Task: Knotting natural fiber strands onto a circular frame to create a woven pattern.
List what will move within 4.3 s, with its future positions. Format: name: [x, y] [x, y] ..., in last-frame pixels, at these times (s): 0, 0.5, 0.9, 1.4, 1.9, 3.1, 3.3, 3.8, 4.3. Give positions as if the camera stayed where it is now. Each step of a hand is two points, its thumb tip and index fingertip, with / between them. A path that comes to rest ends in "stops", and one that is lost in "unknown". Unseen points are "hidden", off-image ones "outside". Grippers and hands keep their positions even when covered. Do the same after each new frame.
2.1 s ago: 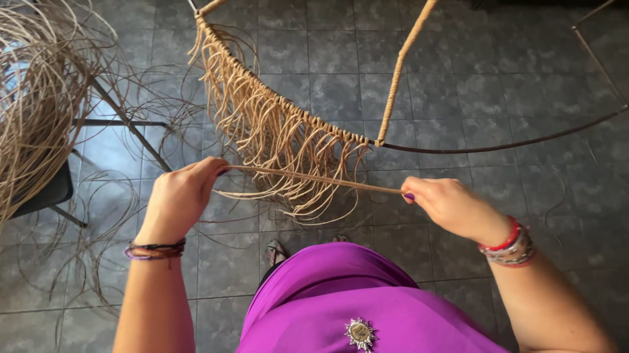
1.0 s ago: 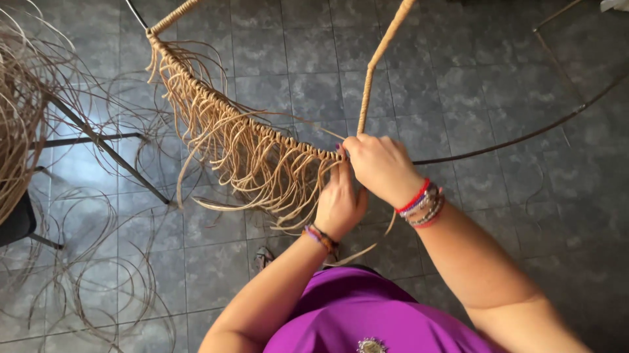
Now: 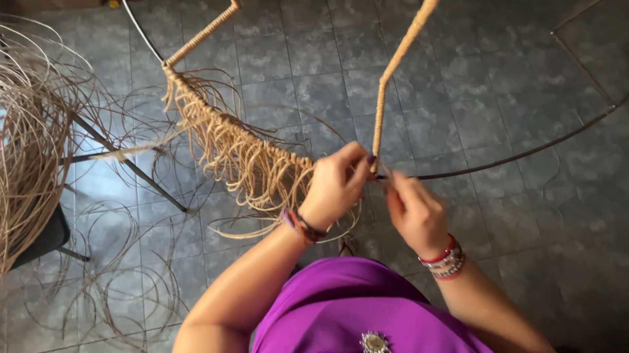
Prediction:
tan fiber strand: [359, 191] [353, 185] [374, 208] [362, 194] [368, 197] [351, 210] [344, 216] [329, 196] [303, 207]
left hand: [369, 162]/[368, 166] [344, 151]/[361, 166] [306, 208]/[295, 212] [339, 167]/[342, 157] [323, 164]/[324, 149] [336, 180]/[340, 157] [261, 175]/[255, 162] [307, 148]/[316, 181] [266, 96]/[281, 131]
right hand: [391, 185]/[388, 180] [378, 201]/[373, 200] [383, 187]/[378, 189] [369, 186]/[367, 182] [376, 193]/[376, 189] [362, 206]/[357, 205] [362, 205]/[356, 203] [343, 194]/[341, 189] [332, 198]/[317, 204]

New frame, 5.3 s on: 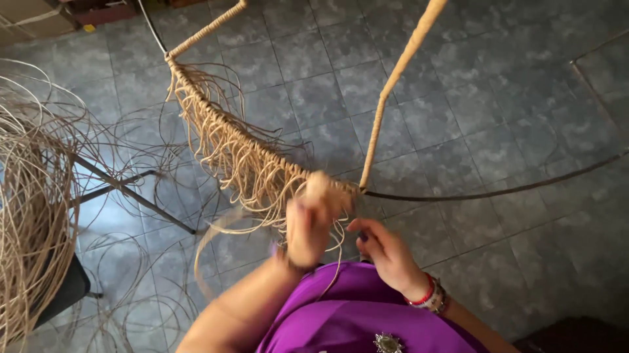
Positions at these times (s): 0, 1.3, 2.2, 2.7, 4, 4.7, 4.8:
tan fiber strand: [339, 235] [317, 267] hidden hidden hidden hidden hidden
tan fiber strand: hidden hidden hidden outside [10, 177] outside outside
left hand: [298, 207]/[317, 226] [328, 244]/[343, 234] outside outside outside [17, 249]/[32, 271] [15, 250]/[33, 275]
right hand: [361, 238]/[350, 230] [355, 213]/[367, 199] [40, 311]/[19, 303] outside [47, 198]/[40, 208] outside [3, 214]/[4, 227]

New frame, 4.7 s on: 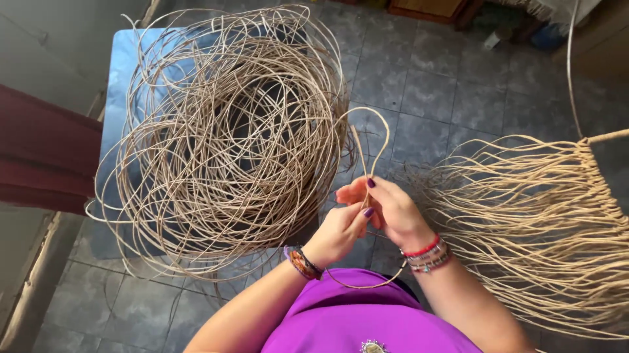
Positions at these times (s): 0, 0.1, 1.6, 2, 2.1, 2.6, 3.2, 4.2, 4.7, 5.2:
tan fiber strand: [378, 152] [383, 151] [387, 161] [383, 182] [363, 191] [347, 182] [362, 195] [395, 246] [443, 344] outside
left hand: [372, 209]/[366, 231] [374, 211]/[366, 234] [356, 152]/[376, 148] [367, 182]/[386, 186] [347, 169]/[369, 180] [357, 187]/[380, 203] [390, 233]/[384, 241] [369, 163]/[378, 189] [500, 290]/[517, 303] outside
right hand: [368, 180]/[352, 190] [370, 175]/[361, 183] [404, 177]/[396, 171] [410, 182]/[399, 193] [398, 196]/[388, 208] [402, 219]/[389, 219] [429, 217]/[412, 222] [437, 267]/[424, 266] [482, 330]/[464, 320] outside

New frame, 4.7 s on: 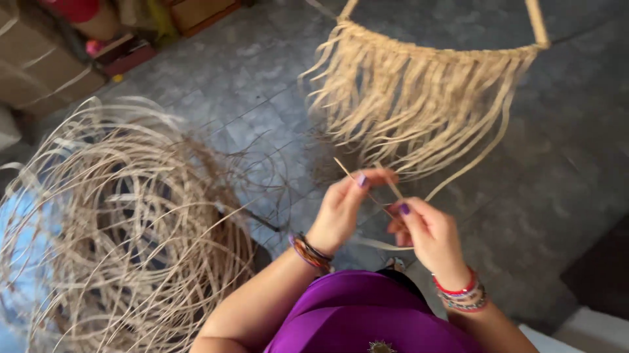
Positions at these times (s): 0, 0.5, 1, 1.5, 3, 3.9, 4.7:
tan fiber strand: [383, 245] [518, 256] [580, 205] [568, 169] [591, 91] [536, 103] [482, 48]
left hand: [370, 176]/[393, 171] [526, 187]/[544, 195] [476, 198]/[481, 180] [464, 166]/[460, 164] [569, 127]/[548, 94] [514, 142]/[505, 113] [518, 89]/[492, 70]
right hand: [403, 207]/[389, 212] [505, 214]/[492, 218] [627, 230]/[610, 235] outside [553, 115]/[555, 122] [568, 86]/[560, 90] [508, 48]/[505, 50]

